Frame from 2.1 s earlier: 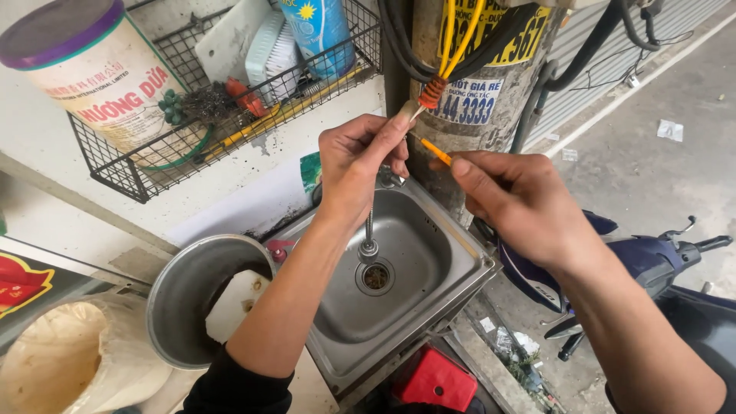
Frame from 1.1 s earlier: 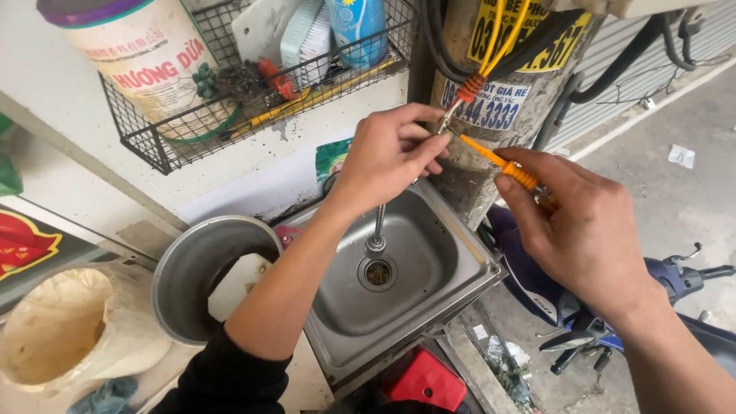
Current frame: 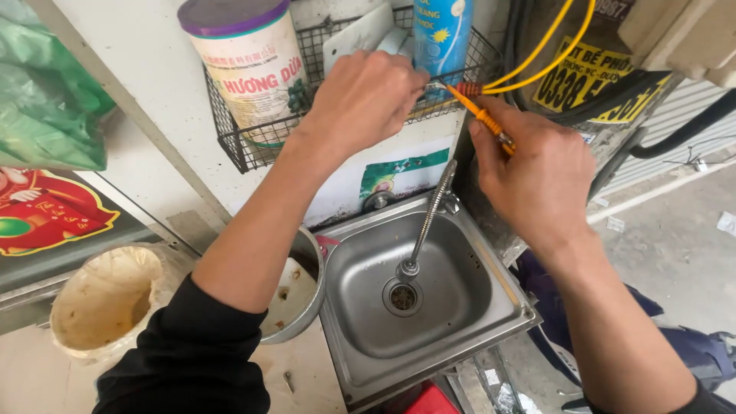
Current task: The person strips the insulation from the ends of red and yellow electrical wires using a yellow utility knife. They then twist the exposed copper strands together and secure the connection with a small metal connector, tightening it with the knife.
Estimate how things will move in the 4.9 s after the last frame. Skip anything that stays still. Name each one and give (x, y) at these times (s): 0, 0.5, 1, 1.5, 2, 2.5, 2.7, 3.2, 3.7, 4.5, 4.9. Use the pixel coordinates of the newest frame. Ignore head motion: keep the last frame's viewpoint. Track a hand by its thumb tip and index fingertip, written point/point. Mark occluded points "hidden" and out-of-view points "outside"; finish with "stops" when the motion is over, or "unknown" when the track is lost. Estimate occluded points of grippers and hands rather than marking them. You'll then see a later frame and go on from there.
orange screwdriver: (485, 120) (476, 132) (467, 119) (451, 111) (452, 120) (469, 125) (466, 129) (458, 141) (451, 123) (453, 141) (462, 135)
small metal connector: (432, 85) (427, 90) (426, 85) (424, 89) (415, 86) (426, 86) (426, 85) (430, 84) (431, 85) (429, 85) (426, 89)
left hand: (401, 85)/(401, 94) (405, 91)/(406, 90) (391, 86)/(400, 92) (376, 93)/(398, 89) (403, 96)/(408, 84) (397, 91)/(415, 90) (398, 90)/(420, 91) (412, 89)/(424, 86) stops
right hand: (476, 128)/(475, 99) (474, 140)/(477, 114) (468, 129)/(465, 103) (453, 122)/(469, 95) (456, 128)/(463, 104) (465, 129)/(466, 112) (466, 136)/(466, 126) (467, 136)/(443, 139) (457, 136)/(440, 138) (461, 135)/(443, 138) (457, 139)/(460, 121)

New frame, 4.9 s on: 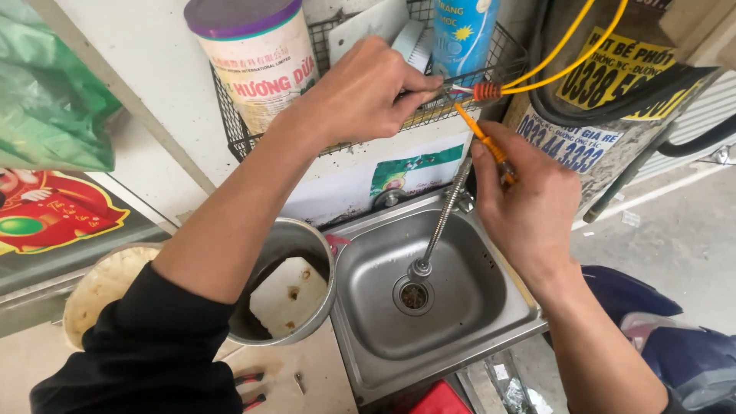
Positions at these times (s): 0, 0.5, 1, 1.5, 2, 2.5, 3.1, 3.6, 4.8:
orange screwdriver: (484, 139) (480, 141) (477, 135) (481, 144) (470, 121) (478, 146) (483, 139) stops
right hand: (479, 144)/(483, 124) (473, 146)/(477, 126) (479, 140)/(491, 146) (467, 144)/(488, 148) (475, 135)/(482, 150) (477, 152)/(485, 134) (478, 148)/(493, 118) stops

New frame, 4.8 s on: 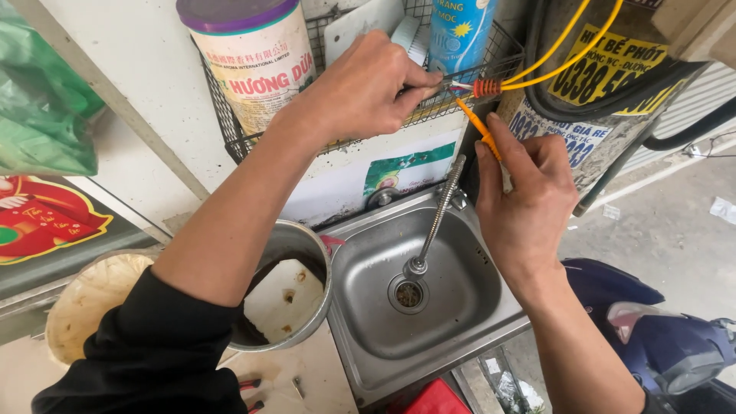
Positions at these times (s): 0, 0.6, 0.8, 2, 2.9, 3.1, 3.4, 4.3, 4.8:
orange screwdriver: (485, 136) (487, 138) (475, 127) (489, 138) (481, 131) (489, 137) (473, 124) (480, 138) (487, 141)
right hand: (484, 145)/(498, 115) (480, 145)/(499, 122) (487, 137)/(490, 184) (471, 135)/(495, 147) (473, 132)/(478, 151) (473, 139)/(495, 152) (479, 119)/(462, 153) (480, 126)/(454, 129) (492, 153)/(488, 160)

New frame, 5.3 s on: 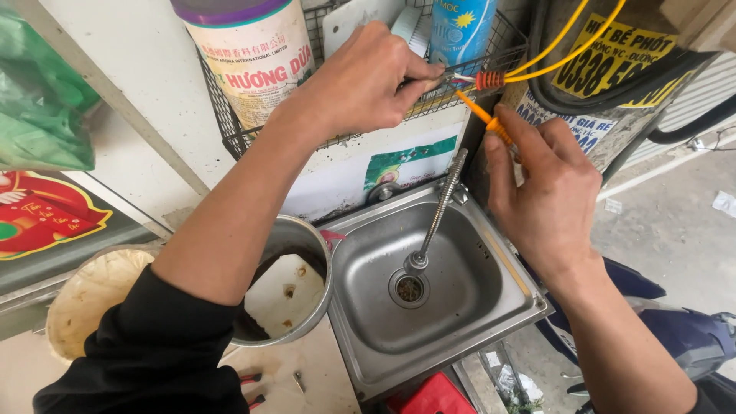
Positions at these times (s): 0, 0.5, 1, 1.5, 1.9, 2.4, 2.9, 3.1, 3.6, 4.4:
orange screwdriver: (492, 123) (490, 126) (488, 126) (482, 124) (483, 132) (488, 144) (498, 126) (498, 124) (492, 123) (491, 122)
left hand: (425, 79)/(433, 86) (426, 80)/(433, 85) (426, 79)/(440, 78) (421, 76)/(430, 86) (421, 77)/(435, 82) (427, 81)/(443, 74) (427, 83)/(442, 77) (427, 83)/(442, 77) (430, 82)/(439, 81) (426, 81)/(439, 75)
right hand: (496, 137)/(501, 109) (494, 140)/(503, 111) (492, 140)/(502, 110) (485, 134)/(482, 128) (495, 127)/(464, 137) (504, 141)/(472, 158) (499, 133)/(505, 103) (497, 132)/(505, 103) (492, 134)/(500, 105) (487, 129)/(497, 104)

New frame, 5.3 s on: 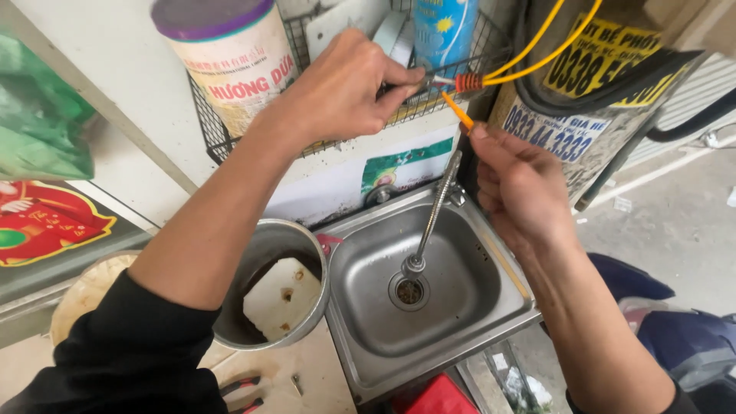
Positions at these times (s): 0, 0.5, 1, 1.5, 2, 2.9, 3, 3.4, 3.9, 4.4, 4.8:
orange screwdriver: (466, 121) (537, 183) (615, 104) (526, 93) (597, 123) (653, 134) (657, 134) outside outside outside outside
yellow wires with red ribbed sleeve: (468, 83) (495, 109) (489, 103) (503, 94) (535, 139) (589, 143) (597, 138) (727, 92) outside outside outside
small metal connector: (428, 80) (455, 126) (476, 145) (498, 165) (522, 188) hidden hidden hidden (717, 233) outside outside
left hand: (406, 88)/(420, 81) (429, 137)/(447, 124) (536, 218)/(541, 220) (426, 190)/(414, 157) (501, 133)/(510, 172) (547, 137)/(534, 170) (563, 132)/(539, 165) (657, 106)/(624, 155) outside/(735, 141) outside outside
right hand: (475, 135)/(468, 138) (517, 189)/(498, 192) (564, 100)/(554, 108) (479, 93)/(483, 106) (528, 126)/(543, 150) (536, 175)/(559, 156) (551, 171)/(570, 150) (631, 124)/(718, 94) (708, 115)/(721, 98) outside outside

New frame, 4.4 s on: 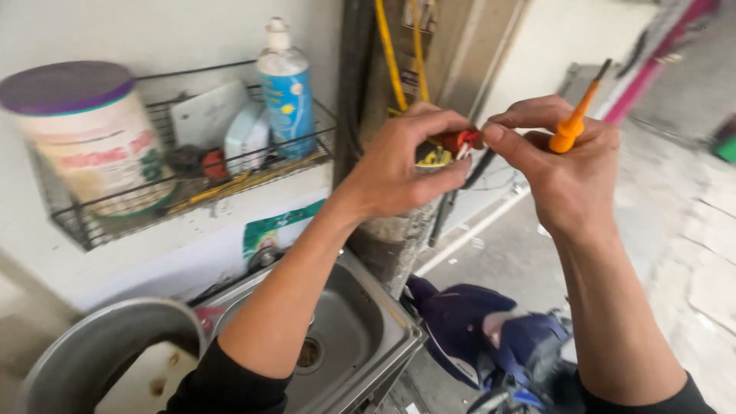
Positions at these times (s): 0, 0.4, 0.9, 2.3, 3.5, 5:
orange screwdriver: (573, 122) (555, 143) (487, 188) (457, 177) (445, 216) (515, 157)
yellow wires with red ribbed sleeve: (460, 140) (450, 141) (430, 134) (399, 147) (406, 153) (416, 160)
small metal connector: (447, 208) (462, 202) (447, 189) (409, 208) (415, 208) (426, 209)
left hand: (470, 166)/(480, 143) (465, 137)/(459, 164) (445, 125)/(436, 158) (402, 152)/(415, 143) (402, 163)/(417, 153) (413, 173)/(431, 162)
right hand: (483, 130)/(495, 125) (495, 136)/(495, 146) (451, 143)/(461, 128) (416, 155)/(424, 146) (421, 166)/(430, 154) (470, 163)/(445, 178)

